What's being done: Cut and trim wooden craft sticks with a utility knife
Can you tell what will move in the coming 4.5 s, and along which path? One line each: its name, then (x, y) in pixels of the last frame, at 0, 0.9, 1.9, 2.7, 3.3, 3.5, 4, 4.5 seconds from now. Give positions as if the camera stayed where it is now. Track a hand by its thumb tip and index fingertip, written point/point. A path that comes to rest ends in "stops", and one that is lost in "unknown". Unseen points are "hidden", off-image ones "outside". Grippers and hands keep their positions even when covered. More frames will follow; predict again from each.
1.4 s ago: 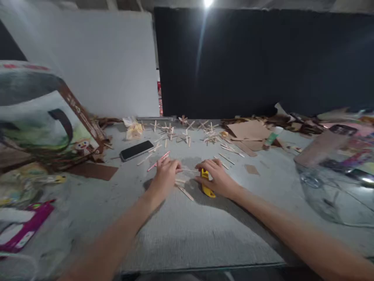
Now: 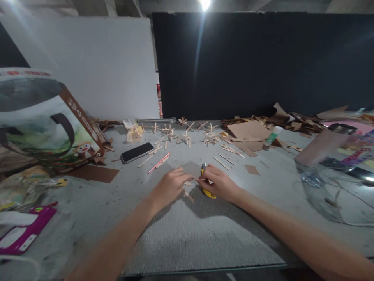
yellow utility knife: (206, 184) (206, 184) (206, 184) (208, 190) (218, 178) (218, 170) (215, 166) (215, 166)
pink pencil: (158, 163) (158, 163) (163, 163) (199, 174) (213, 168) (215, 173) (218, 174) (215, 184)
wooden craft stick: (182, 181) (182, 181) (182, 181) (184, 176) (177, 177) (176, 173) (185, 177) (189, 183)
wooden craft stick: (195, 179) (194, 168) (192, 160) stops
left hand: (185, 178)/(194, 183) (172, 178)/(172, 178) (151, 168)/(154, 171) (179, 172)/(185, 170) (177, 174)/(180, 172) (178, 178)/(178, 171) (187, 186)/(187, 170) (190, 196)/(191, 178)
right hand: (197, 180)/(204, 185) (204, 163)/(199, 161) (206, 166)/(200, 167) (195, 178)/(193, 173) (206, 169)/(206, 168) (205, 166)/(206, 171) (200, 168)/(194, 169) (193, 182)/(194, 184)

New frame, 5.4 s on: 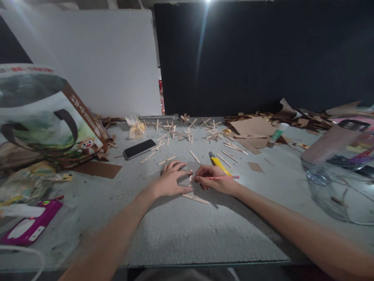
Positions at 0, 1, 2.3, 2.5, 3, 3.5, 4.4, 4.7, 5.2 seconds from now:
pink pencil: (216, 178) (212, 168) (212, 173) stops

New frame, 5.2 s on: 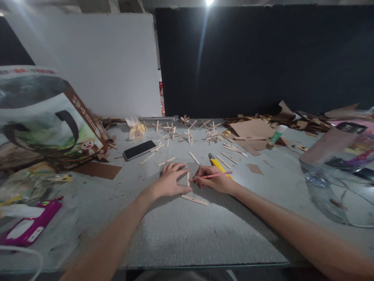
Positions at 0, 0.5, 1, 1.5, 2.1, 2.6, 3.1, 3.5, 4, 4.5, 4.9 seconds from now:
left hand: (192, 190)/(191, 171) (191, 190)/(191, 171) (192, 190)/(191, 171) (191, 191)/(191, 171) (192, 190)/(191, 171) (191, 191)/(191, 171) (192, 191)/(192, 171) (191, 191)/(191, 171) (195, 187)/(190, 174) (181, 174)/(177, 180) (184, 175)/(178, 180)

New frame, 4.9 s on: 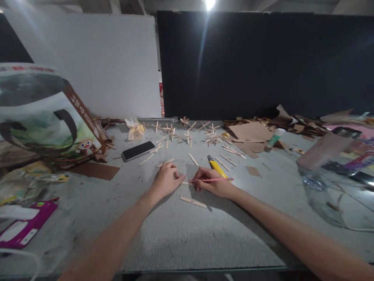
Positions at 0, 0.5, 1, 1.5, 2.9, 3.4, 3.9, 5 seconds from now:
left hand: (184, 177)/(177, 181) (185, 181)/(184, 169) stops

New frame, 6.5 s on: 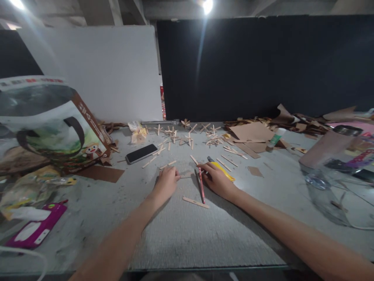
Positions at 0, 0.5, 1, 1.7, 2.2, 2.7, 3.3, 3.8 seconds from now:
yellow utility knife: (220, 167) (213, 163) (202, 162) (206, 159) (205, 161) (205, 161) (191, 169) (184, 180)
wooden craft stick: (184, 174) (181, 158) (179, 157) (189, 163) (189, 181) (188, 180) (183, 177) (186, 179)
left hand: (177, 176)/(178, 178) (178, 164)/(180, 168) (180, 161)/(180, 167) (183, 167)/(185, 169) (184, 176)/(185, 179) (189, 186)/(187, 179) (189, 177)/(184, 167) (192, 186)/(188, 172)
right hand: (205, 174)/(195, 168) (215, 166)/(215, 166) (206, 166)/(200, 160) (210, 163)/(206, 161) (210, 163)/(206, 163) (209, 162)/(205, 163) (205, 166)/(197, 170) (200, 177)/(191, 180)

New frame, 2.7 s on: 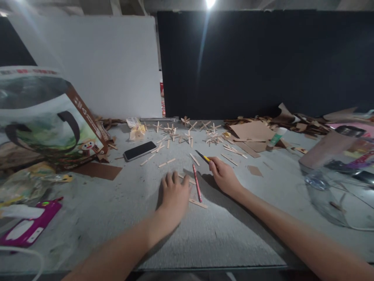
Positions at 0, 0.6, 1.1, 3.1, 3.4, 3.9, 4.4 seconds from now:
yellow utility knife: (207, 160) (192, 170) (185, 183) (178, 195) (187, 189) (202, 193) (191, 186)
wooden craft stick: (186, 179) (181, 176) (184, 177) hidden (181, 163) (180, 165) (180, 167)
left hand: (188, 184)/(186, 177) (188, 176)/(183, 165) (190, 184)/(186, 170) unknown
right hand: (209, 161)/(204, 161) (205, 165)/(196, 168) (199, 175)/(189, 178) (199, 179)/(191, 180) (198, 170)/(187, 164) (196, 176)/(188, 168) (196, 185)/(187, 172)

